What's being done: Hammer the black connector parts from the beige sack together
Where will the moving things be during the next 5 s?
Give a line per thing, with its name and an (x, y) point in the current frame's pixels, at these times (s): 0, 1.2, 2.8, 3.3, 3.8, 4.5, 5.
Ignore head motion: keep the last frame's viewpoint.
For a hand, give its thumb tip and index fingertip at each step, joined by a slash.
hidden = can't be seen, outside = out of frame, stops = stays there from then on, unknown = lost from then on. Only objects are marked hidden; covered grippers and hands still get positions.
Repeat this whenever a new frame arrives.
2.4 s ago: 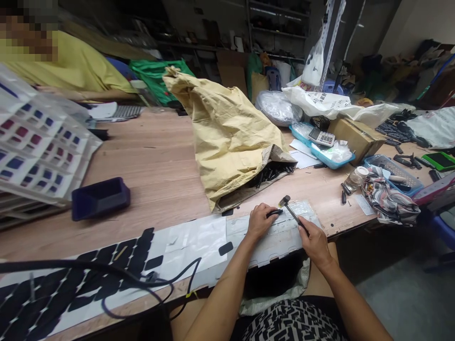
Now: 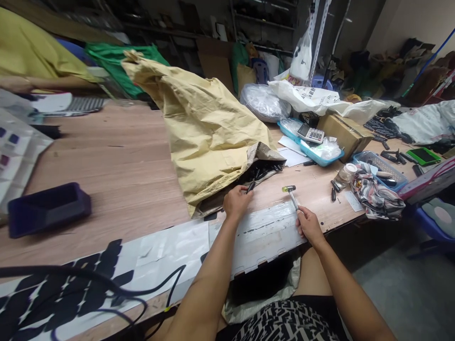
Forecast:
small mallet with yellow and black head: (293, 199) (276, 214) (292, 198) (292, 198) (292, 198) (279, 213) (274, 214)
black connector: (250, 188) (258, 215) hidden hidden hidden hidden hidden
black connector: hidden hidden hidden (238, 193) (262, 213) (259, 214) (257, 214)
left hand: (251, 193)/(248, 191) (260, 218)/(259, 216) (245, 181)/(241, 186) (243, 190)/(240, 193) (260, 217)/(259, 213) stops
right hand: (297, 211)/(294, 206) (287, 230)/(283, 219) (295, 209)/(293, 205) (296, 209)/(293, 205) (296, 209)/(293, 205) (289, 226)/(285, 217) (285, 228)/(281, 218)

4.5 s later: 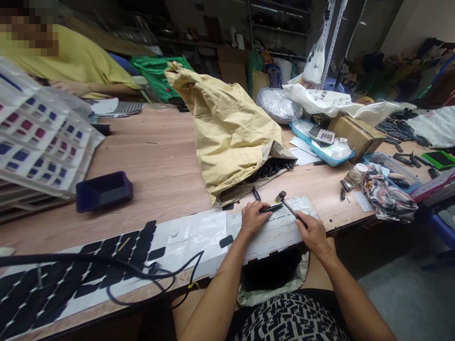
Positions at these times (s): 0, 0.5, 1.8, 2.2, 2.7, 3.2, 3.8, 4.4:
small mallet with yellow and black head: (289, 207) (285, 208) (304, 192) (305, 193) (306, 193) (293, 204) (285, 210) (305, 192)
black connector: (257, 194) (257, 194) (257, 191) (261, 202) (272, 213) (273, 211) stops
left hand: (270, 212)/(270, 208) (270, 212)/(270, 208) (258, 205)/(268, 195) (261, 204)/(265, 201) (275, 216)/(275, 209) stops
right hand: (299, 220)/(295, 211) (295, 222)/(291, 212) (308, 204)/(305, 201) (309, 204)/(305, 202) (309, 204)/(305, 201) (301, 217)/(297, 210) (296, 224)/(293, 215) (309, 203)/(306, 201)

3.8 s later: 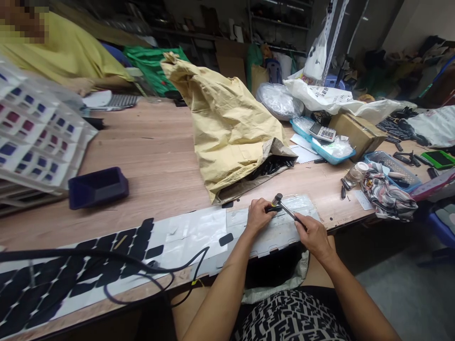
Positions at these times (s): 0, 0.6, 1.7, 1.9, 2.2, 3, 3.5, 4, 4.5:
small mallet with yellow and black head: (286, 208) (306, 190) (310, 188) (310, 189) (310, 189) (293, 208) (284, 210) (304, 194) (300, 196)
black connector: hidden hidden hidden hidden (266, 194) (276, 208) (275, 207) (276, 208) (286, 251)
left hand: (274, 212)/(275, 209) (276, 214)/(276, 210) (261, 174)/(258, 173) unknown
right hand: (297, 223)/(294, 214) (310, 201)/(306, 200) (311, 200)/(307, 200) (312, 200)/(308, 200) (312, 201)/(308, 201) (303, 221)/(297, 209) (296, 225)/(289, 211) (312, 206)/(308, 197) (308, 208)/(306, 199)

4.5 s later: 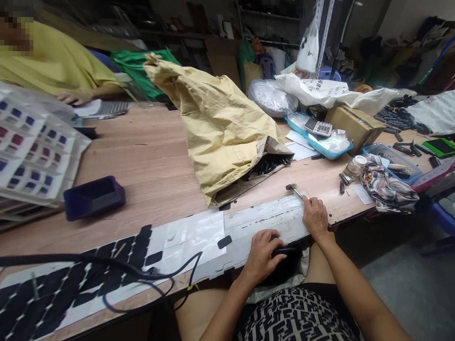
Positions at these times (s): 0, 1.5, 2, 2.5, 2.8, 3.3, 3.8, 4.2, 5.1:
small mallet with yellow and black head: (298, 193) (297, 194) (292, 202) (288, 205) (286, 206) (297, 196) (304, 192) stops
black connector: hidden (273, 206) (272, 206) (271, 206) (270, 206) (272, 206) (280, 242) hidden hidden
left hand: (284, 253)/(282, 247) (274, 210)/(272, 205) (272, 208)/(272, 204) (272, 208)/(272, 205) (271, 208)/(273, 205) (272, 208)/(272, 205) (280, 242)/(281, 240) (278, 194)/(274, 190) (273, 206)/(272, 202)
right hand: (307, 205)/(304, 196) (307, 206)/(303, 196) (302, 215)/(297, 204) (299, 219)/(292, 207) (297, 219)/(290, 208) (304, 209)/(300, 199) (309, 204)/(306, 197) stops

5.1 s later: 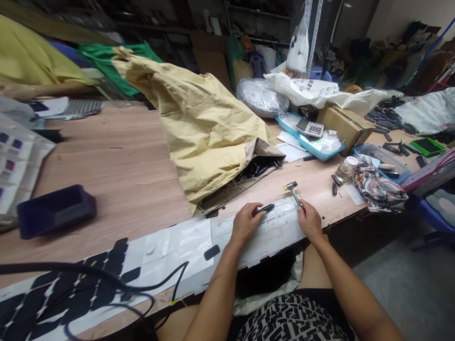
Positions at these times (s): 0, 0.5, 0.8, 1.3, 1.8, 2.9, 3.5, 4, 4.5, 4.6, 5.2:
small mallet with yellow and black head: (294, 195) (289, 199) (285, 205) (280, 208) (291, 195) (298, 192) (298, 191) (299, 191) (297, 194) (291, 199) (280, 214)
black connector: hidden hidden hidden hidden hidden hidden (263, 172) (263, 185) (265, 213) stops
left hand: (264, 210)/(264, 206) (264, 213)/(265, 209) (264, 212)/(266, 209) (264, 212)/(267, 209) (264, 213)/(265, 209) (265, 187)/(263, 180) (262, 177)/(261, 173) (265, 189)/(263, 186) (266, 215)/(265, 211) stops
right hand: (300, 208)/(298, 200) (298, 212)/(293, 203) (296, 218)/(290, 209) (291, 222)/(284, 211) (297, 207)/(294, 200) (302, 201)/(298, 198) (302, 201)/(298, 198) (303, 201)/(298, 198) (299, 208)/(296, 199) (298, 214)/(294, 204) (290, 227)/(282, 215)

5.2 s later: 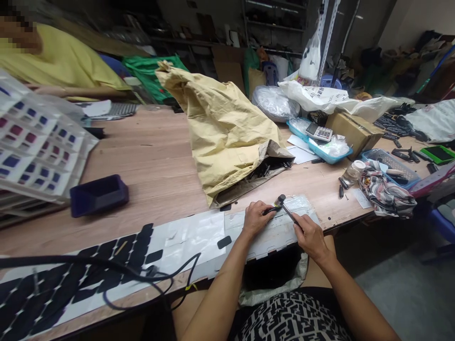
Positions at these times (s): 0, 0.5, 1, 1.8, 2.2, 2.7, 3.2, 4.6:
small mallet with yellow and black head: (288, 211) (301, 195) (305, 194) (305, 193) (304, 193) (306, 194) (292, 207) (303, 192)
black connector: (272, 209) (272, 209) (275, 242) hidden hidden hidden hidden hidden
black connector: hidden hidden hidden (267, 171) (269, 187) (274, 209) (275, 207) (279, 251)
left hand: (274, 211)/(274, 208) (274, 212)/(274, 209) (278, 243)/(277, 238) (270, 174)/(265, 171) (268, 190)/(266, 189) (273, 212)/(273, 209) (272, 210)/(273, 208) (278, 252)/(277, 249)
right hand: (297, 225)/(290, 213) (306, 209)/(302, 200) (310, 205)/(304, 200) (309, 205)/(305, 199) (309, 205)/(304, 200) (309, 206)/(305, 199) (299, 221)/(293, 210) (307, 202)/(303, 197)

